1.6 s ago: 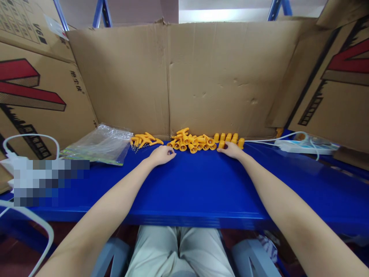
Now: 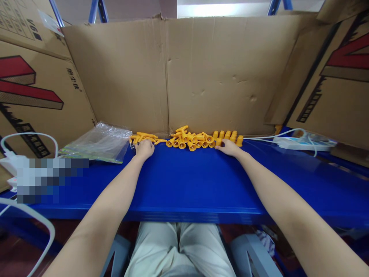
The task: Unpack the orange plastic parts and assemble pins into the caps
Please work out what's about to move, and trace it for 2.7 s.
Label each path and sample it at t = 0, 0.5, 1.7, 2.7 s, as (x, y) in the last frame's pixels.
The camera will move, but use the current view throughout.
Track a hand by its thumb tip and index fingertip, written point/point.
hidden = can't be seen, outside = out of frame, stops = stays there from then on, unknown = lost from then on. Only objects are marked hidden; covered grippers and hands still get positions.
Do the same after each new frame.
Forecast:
orange T-handle spiral pin: (157, 142) (157, 144) (163, 142) (169, 145)
orange plastic cap: (219, 142) (219, 143) (219, 132) (196, 146)
left hand: (153, 145)/(153, 146) (159, 137)/(159, 140) (163, 143)/(165, 141) (170, 147)/(171, 146)
right hand: (215, 147)/(217, 146) (215, 147)/(218, 146) (218, 136)/(217, 131) (198, 150)/(195, 144)

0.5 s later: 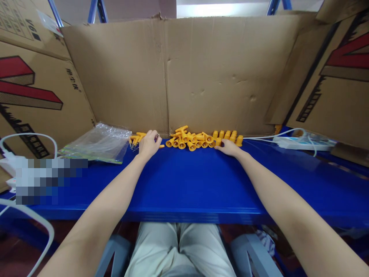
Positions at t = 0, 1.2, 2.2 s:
orange T-handle spiral pin: (157, 144) (162, 142) (169, 145)
orange plastic cap: (219, 142) (219, 132) (195, 146)
left hand: (159, 137)/(158, 140) (163, 143)/(164, 141) (170, 147)/(171, 146)
right hand: (215, 147)/(217, 146) (217, 136)/(217, 131) (197, 150)/(195, 144)

